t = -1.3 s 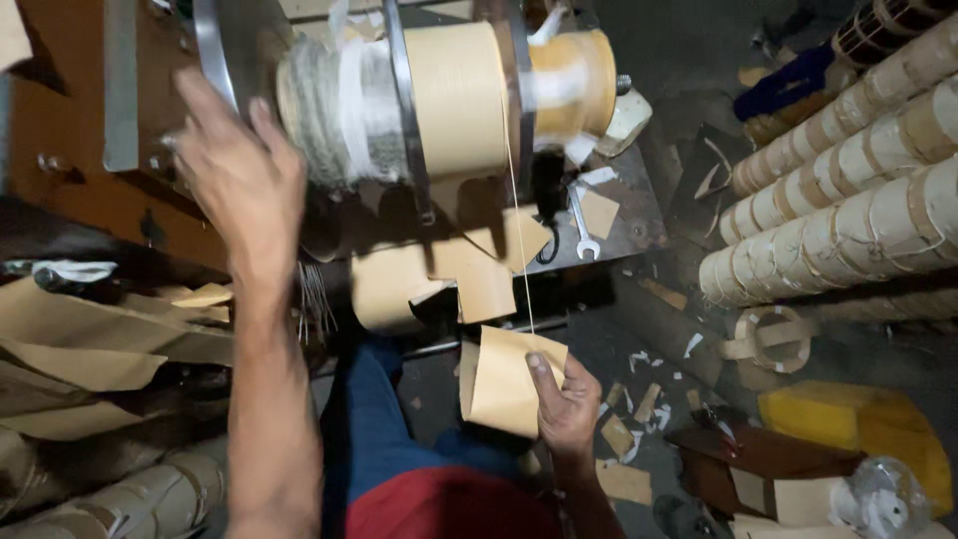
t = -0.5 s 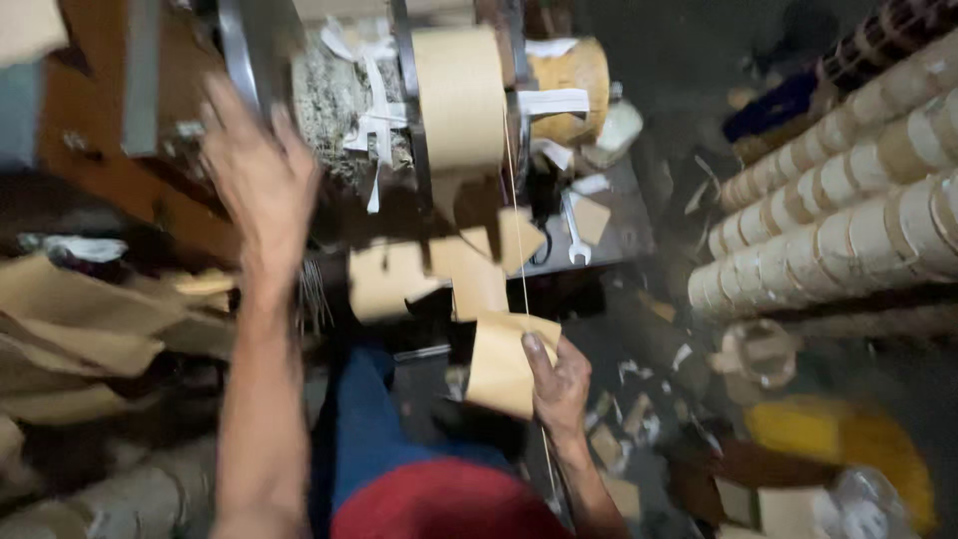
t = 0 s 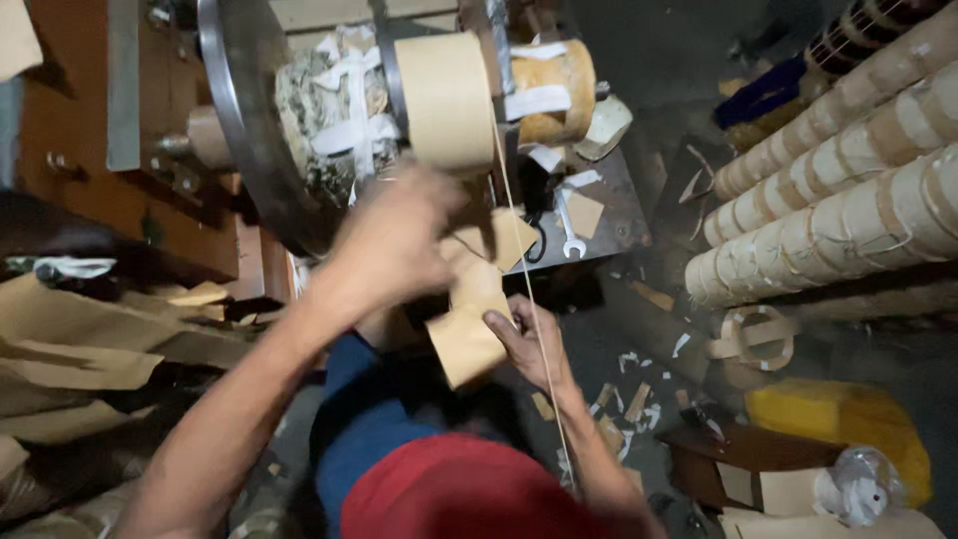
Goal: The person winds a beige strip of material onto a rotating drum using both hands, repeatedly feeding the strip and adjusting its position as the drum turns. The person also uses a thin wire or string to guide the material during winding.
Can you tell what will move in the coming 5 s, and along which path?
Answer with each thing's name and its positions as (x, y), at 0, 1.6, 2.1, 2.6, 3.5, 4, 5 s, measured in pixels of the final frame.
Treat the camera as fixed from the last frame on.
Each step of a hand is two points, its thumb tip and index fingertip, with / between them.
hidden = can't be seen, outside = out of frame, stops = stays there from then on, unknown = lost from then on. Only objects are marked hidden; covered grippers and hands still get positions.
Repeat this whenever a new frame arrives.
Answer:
winding drum with metal flanges and handwheel: (431, 102) (428, 128) (419, 105) (424, 113) (421, 103) (429, 104) (439, 100)
beige paper strip: (470, 332) (471, 233) (462, 212) (469, 234) (459, 213) (457, 139) (465, 100)
thin pale wire: (527, 277) (528, 234) (507, 222) (514, 239) (509, 237) (510, 181) (520, 215)
left hand: (433, 228)/(415, 201) (467, 155)/(470, 104) (465, 114)/(464, 81) (470, 83)/(470, 70) (445, 261)/(441, 284) (435, 181)/(427, 204) (444, 162)/(436, 106)
right hand: (495, 313)/(493, 312) (543, 284)/(521, 271) (498, 227)/(508, 222) (512, 272)/(512, 284) (508, 269)/(507, 280) (501, 190)/(500, 202) (537, 311)/(532, 277)

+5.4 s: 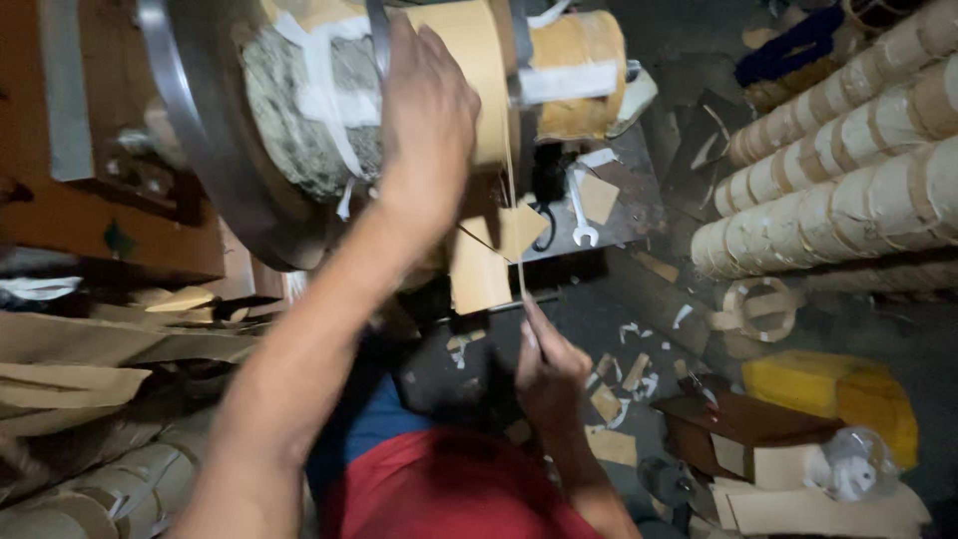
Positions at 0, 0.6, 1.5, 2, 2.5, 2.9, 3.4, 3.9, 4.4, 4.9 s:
winding drum with metal flanges and handwheel: (427, 90) (428, 80) (370, 33) (388, 53) (386, 60) (386, 60) (396, 52) (405, 124) (395, 69) (402, 73)
beige paper strip: (467, 82) (452, 70) hidden hidden hidden hidden hidden hidden hidden hidden
beige paper strip: (348, 277) (348, 277) (348, 277) (348, 277) (348, 277) (348, 277) (348, 277) (348, 277) (357, 269) (401, 344)
thin pale wire: (515, 225) (522, 239) (493, 238) (483, 261) (483, 277) (482, 277) (478, 267) (475, 305) stops
left hand: (436, 108)/(428, 78) (441, 140)/(428, 73) (173, 139)/(115, 58) (168, 144)/(93, 39) (161, 141)/(84, 29) (158, 136)/(72, 21) (180, 118)/(107, 6) (196, 129)/(139, 59) (172, 123)/(118, 11) (187, 129)/(138, 22)
right hand: (533, 323)/(531, 293) (537, 350)/(532, 330) (513, 363)/(510, 341) (507, 390)/(502, 371) (508, 400)/(503, 389) (498, 406)/(491, 388) (504, 423)/(497, 406) (473, 384)/(468, 373) (369, 318)/(381, 286) (416, 362)/(424, 329)

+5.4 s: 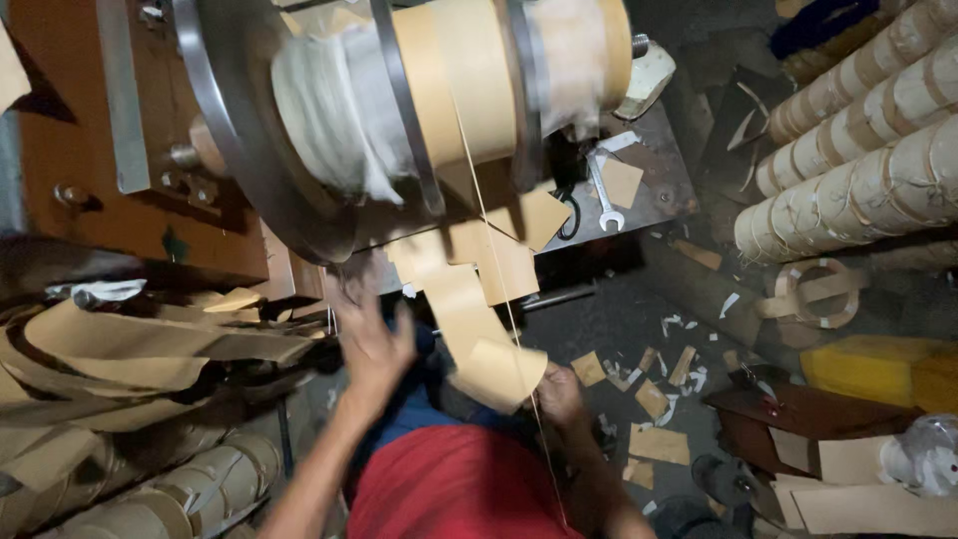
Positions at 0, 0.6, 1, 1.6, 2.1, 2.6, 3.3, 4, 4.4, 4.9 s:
winding drum with metal flanges and handwheel: (437, 87) (431, 88) (434, 82) (431, 86) (436, 85) (436, 87) (441, 66) (442, 73) (439, 91) (439, 91)
beige paper strip: (482, 344) (510, 341) (526, 383) (476, 406) (477, 408) (492, 421) (479, 393) (485, 350) (492, 271) (479, 198)
thin pale wire: (506, 299) (506, 299) (506, 299) (471, 274) (471, 261) (468, 271) (463, 245) (451, 233) (470, 289) (454, 276)
left hand: (405, 309)/(376, 263) (486, 354)/(488, 358) (340, 240)/(319, 210) (238, 139)/(185, 59) (221, 87)/(189, 7) (246, 159)/(226, 72) (224, 96)/(194, 27) (237, 81)/(234, 6) (455, 280)/(466, 265) (450, 234)/(447, 242)
right hand: (527, 363)/(514, 363) (518, 380)/(520, 370) (542, 369)/(525, 364) (511, 420)/(510, 389) (507, 394)/(508, 369) (498, 397)/(496, 372) (497, 371)/(494, 348) (476, 336)/(473, 313) (497, 247)/(502, 236) (461, 103)/(468, 94)

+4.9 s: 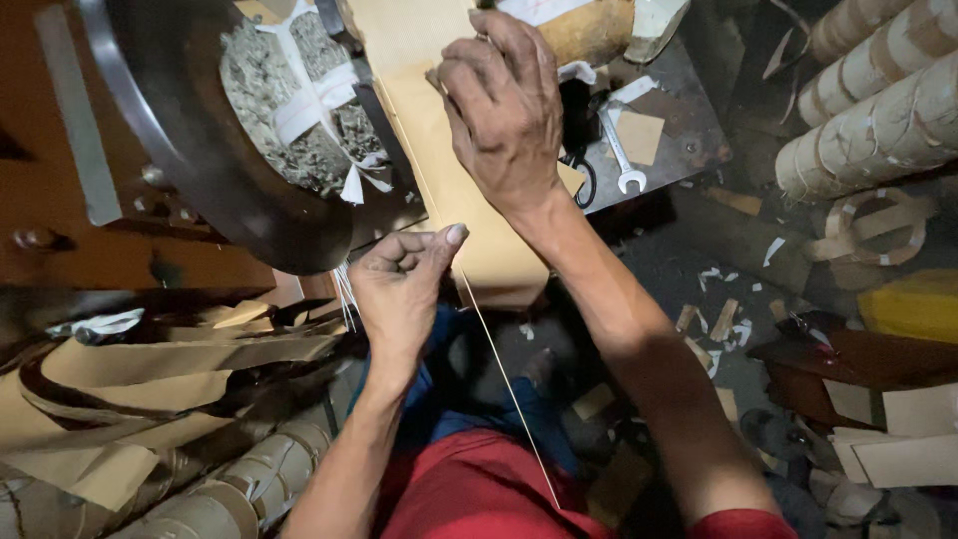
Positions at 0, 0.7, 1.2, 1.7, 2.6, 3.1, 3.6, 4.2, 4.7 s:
winding drum with metal flanges and handwheel: (404, 67) (404, 67) (404, 67) (414, 73) (414, 111) (417, 94) (411, 87) (411, 102) (415, 101)
beige paper strip: (472, 202) (462, 173) (490, 190) (497, 255) (459, 178) (462, 161) (453, 150) (461, 179) (457, 155)
thin pale wire: (460, 269) (450, 260) (468, 290) (448, 305) (448, 305) (443, 219) (432, 258) (430, 288) (445, 278)
left hand: (447, 232)/(445, 239) (434, 197)/(432, 214) (443, 177)/(424, 161) (436, 49)/(418, 32) (448, 82)/(413, 67) (332, 45)/(348, 19) outside/(363, 15) (338, 95)/(362, 90) (357, 66)/(371, 61)

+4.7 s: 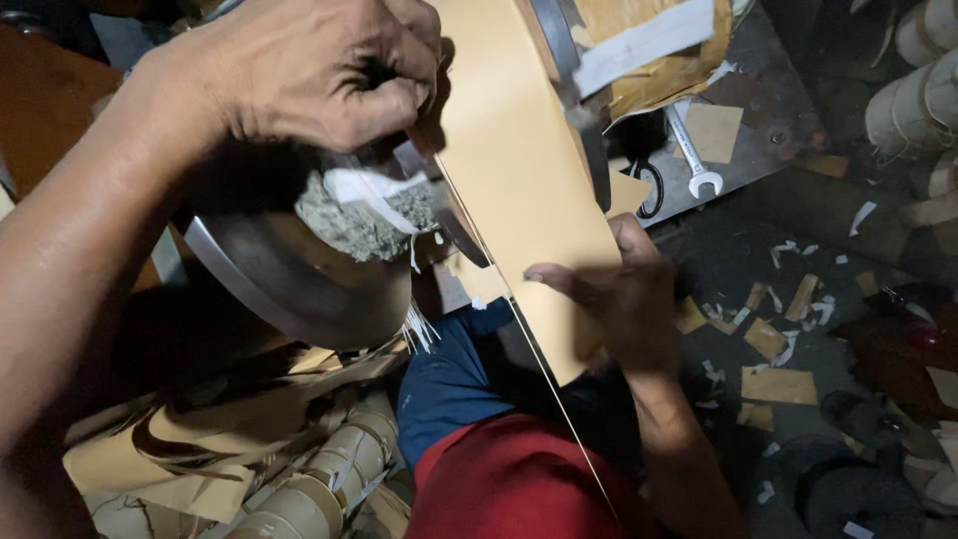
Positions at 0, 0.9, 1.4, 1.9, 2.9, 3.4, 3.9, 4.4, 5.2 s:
winding drum with metal flanges and handwheel: (472, 127) (481, 113) (472, 111) (468, 93) (461, 86) (435, 80) stops
beige paper strip: (524, 187) (528, 178) (525, 167) (507, 126) (506, 52) (491, 113) (457, 52) (439, 57) (558, 205)
thin pale wire: (509, 299) (527, 304) (527, 304) (520, 308) (516, 312) (507, 308) (507, 310) (489, 295) (502, 311)
left hand: (410, 106)/(420, 90) (558, 112)/(502, 84) (551, 97)/(491, 14) (527, 89)/(449, 77) (498, 118)/(487, 27) (500, 347)/(476, 294) (559, 430)/(575, 411) (560, 451)/(575, 439) (551, 422)/(560, 413)
right hand: (538, 273)/(576, 251) (561, 274)/(562, 272) (525, 216)/(525, 230) (550, 348)/(534, 320) (565, 388)/(540, 364) (595, 436)/(573, 422) (509, 151)/(494, 118) (488, 137)/(472, 107) (543, 242)/(534, 238)

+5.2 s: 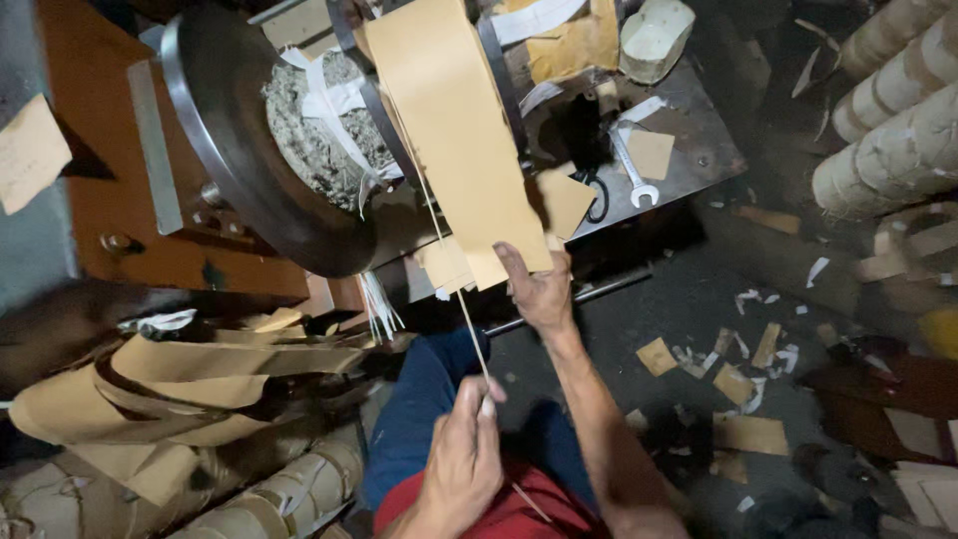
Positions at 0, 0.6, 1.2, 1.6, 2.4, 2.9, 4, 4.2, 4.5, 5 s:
winding drum with metal flanges and handwheel: (422, 90) (429, 109) (432, 102) (429, 101) (429, 109) (429, 113) (443, 129) (438, 129) (427, 120) (417, 123)
beige paper strip: (461, 150) (453, 116) (437, 84) (432, 84) (430, 105) (429, 115) (468, 135) (454, 129) (443, 117) (435, 117)
thin pale wire: (461, 299) (469, 282) (467, 240) (461, 224) (485, 299) (497, 366) (464, 273) (462, 271) (469, 271) (457, 298)
left hand: (489, 396)/(500, 390) (483, 310)/(489, 303) (476, 273)/(481, 268) (475, 260)/(474, 250) unknown
right hand: (500, 243)/(495, 242) (477, 181)/(474, 185) (467, 146)/(474, 167) (472, 163)/(476, 174) (535, 429)/(519, 415) (562, 464)/(543, 456) (516, 384)/(502, 354) (502, 356)/(491, 328) (510, 376)/(501, 353) (508, 406)/(498, 385)

